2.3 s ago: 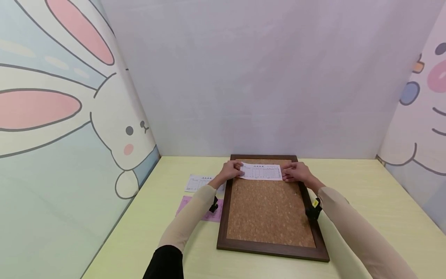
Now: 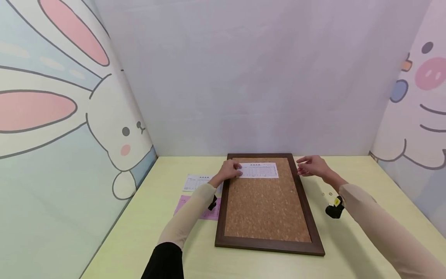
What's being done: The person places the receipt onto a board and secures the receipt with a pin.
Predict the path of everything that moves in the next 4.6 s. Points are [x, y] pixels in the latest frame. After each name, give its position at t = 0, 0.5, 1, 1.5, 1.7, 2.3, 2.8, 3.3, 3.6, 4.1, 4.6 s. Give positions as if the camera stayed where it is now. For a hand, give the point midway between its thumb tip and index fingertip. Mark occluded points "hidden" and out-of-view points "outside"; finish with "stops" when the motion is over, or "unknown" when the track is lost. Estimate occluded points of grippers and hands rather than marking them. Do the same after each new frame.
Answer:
right hand: [301, 165] [305, 169] [306, 176] [309, 181] [311, 184] [319, 190] [331, 197] [338, 205] [337, 208] stops

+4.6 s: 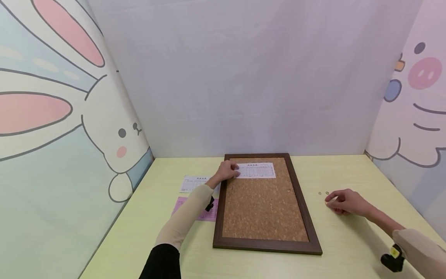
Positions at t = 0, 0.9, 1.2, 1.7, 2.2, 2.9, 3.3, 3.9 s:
metal thumbtack: [326, 203] [326, 202] [324, 201] [319, 194] [314, 190] [303, 184] [298, 181] [290, 176]
right hand: [331, 207] [331, 206] [329, 204] [323, 198] [319, 193] [307, 187] [301, 183] [293, 179]

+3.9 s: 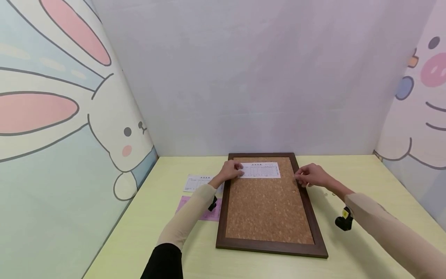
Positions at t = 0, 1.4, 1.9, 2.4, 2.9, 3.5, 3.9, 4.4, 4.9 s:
metal thumbtack: [295, 176] [275, 169] [270, 171] [269, 175] [268, 174] [267, 170] [269, 168] [266, 169] [265, 167]
right hand: [298, 180] [278, 172] [272, 173] [271, 177] [271, 177] [271, 175] [272, 171] stops

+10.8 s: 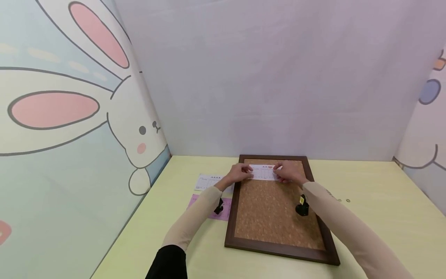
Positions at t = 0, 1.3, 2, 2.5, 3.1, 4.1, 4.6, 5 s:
left hand: [254, 175] [238, 177] [220, 177] [210, 179] [200, 181] [196, 183] stops
right hand: [277, 173] [272, 178] [267, 181] [264, 182] [260, 183] stops

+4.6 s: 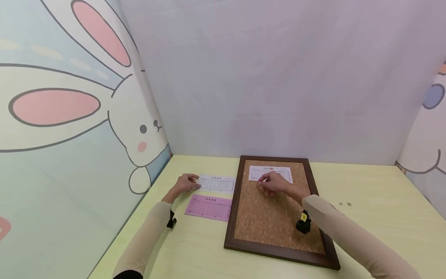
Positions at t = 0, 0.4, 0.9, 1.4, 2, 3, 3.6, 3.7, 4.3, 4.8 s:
white paper receipt: [216, 184] [215, 184] [214, 184] [213, 183] [210, 182] [215, 178] [224, 178] [225, 178] [233, 179] [236, 180]
left hand: [198, 184] [198, 184] [197, 182] [194, 181] [190, 179] [194, 177] [202, 176] [204, 176] [212, 177] [215, 178]

